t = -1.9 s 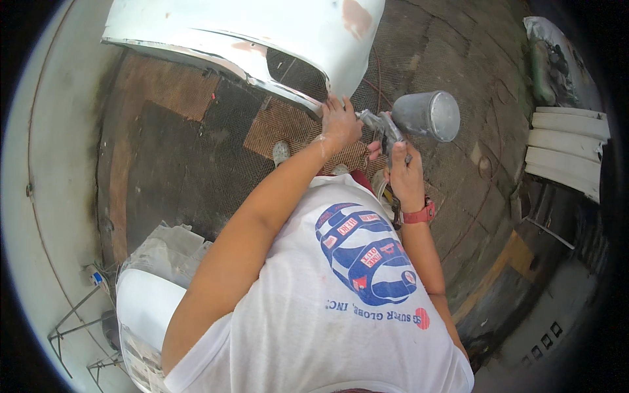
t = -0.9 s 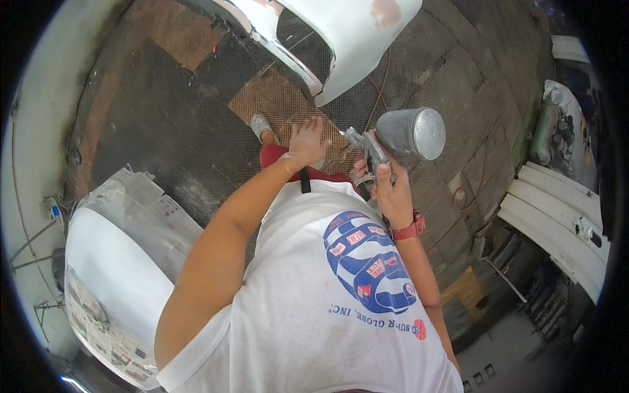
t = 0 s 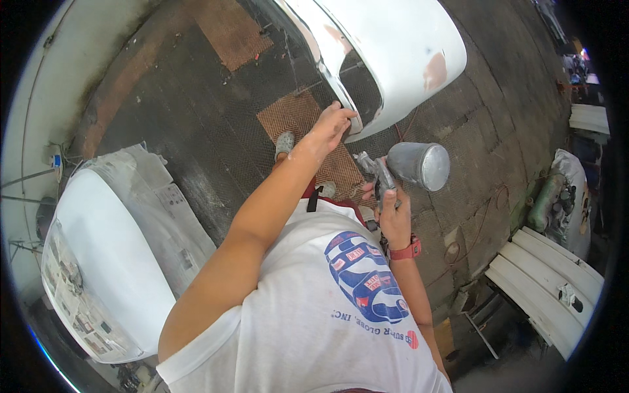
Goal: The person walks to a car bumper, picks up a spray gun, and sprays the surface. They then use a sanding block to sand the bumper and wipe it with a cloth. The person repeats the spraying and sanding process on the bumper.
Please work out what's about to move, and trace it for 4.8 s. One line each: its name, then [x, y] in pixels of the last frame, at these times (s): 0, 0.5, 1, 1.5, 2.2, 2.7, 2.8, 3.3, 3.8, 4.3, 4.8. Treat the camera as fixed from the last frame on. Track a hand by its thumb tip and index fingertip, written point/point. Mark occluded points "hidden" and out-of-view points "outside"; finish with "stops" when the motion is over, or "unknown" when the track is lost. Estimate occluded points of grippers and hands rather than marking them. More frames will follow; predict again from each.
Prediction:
metal spray gun with paint cup: [401, 169] [365, 118] [310, 71] [238, 44] outside outside outside outside outside outside outside
left hand: [352, 113]/[352, 104] [290, 32]/[307, 56] outside [289, 50]/[313, 25] outside outside outside outside outside outside outside
right hand: [390, 187]/[381, 163] [345, 129]/[348, 117] [279, 73]/[302, 76] [216, 43]/[226, 52] outside outside outside outside outside outside outside

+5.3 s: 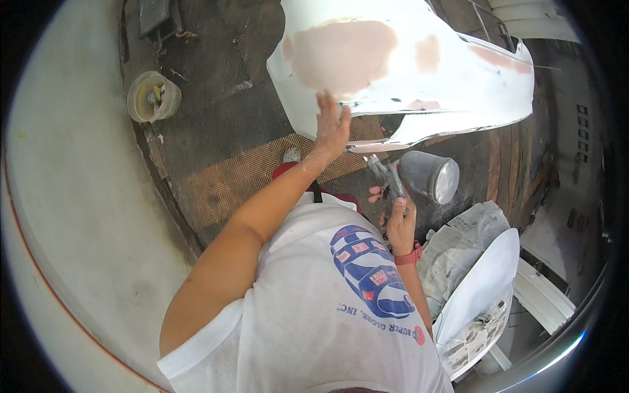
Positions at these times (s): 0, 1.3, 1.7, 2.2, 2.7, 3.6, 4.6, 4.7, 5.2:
metal spray gun with paint cup: [411, 178] [406, 150] [434, 84] [415, 33] [360, 30] [305, 80] [301, 177] [303, 185] [300, 172]
left hand: [346, 110]/[328, 92] [433, 35]/[428, 18] [400, 29]/[407, 11] [403, 17]/[398, 0] [290, 15]/[291, 5] [286, 58]/[285, 53] [275, 113]/[291, 122] [280, 117]/[294, 128] [283, 121]/[299, 135]
right hand: [402, 194]/[391, 168] [393, 157]/[359, 145] [422, 82]/[382, 81] [420, 27]/[387, 36] [343, 25]/[339, 43] [275, 73]/[296, 95] [279, 176]/[296, 180] [282, 186]/[298, 186] [286, 173]/[296, 169]

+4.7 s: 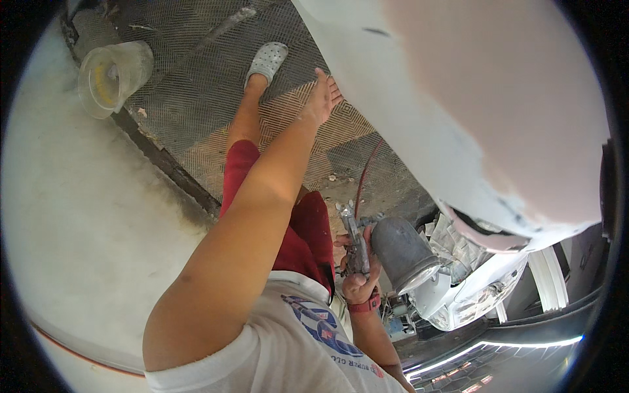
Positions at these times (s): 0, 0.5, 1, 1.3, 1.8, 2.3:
metal spray gun with paint cup: [383, 252] [366, 190] [330, 149] [325, 157] [329, 161] [330, 144]
left hand: [317, 65]/[338, 77] [324, 74]/[348, 90] [272, 107]/[277, 105] [221, 222]/[236, 215] [191, 213]/[207, 197] [305, 60]/[335, 64]
right hand: [358, 282]/[367, 224] [348, 204]/[355, 171] [307, 156]/[318, 127] [300, 162]/[314, 138] [308, 161]/[322, 145] [308, 145]/[321, 129]

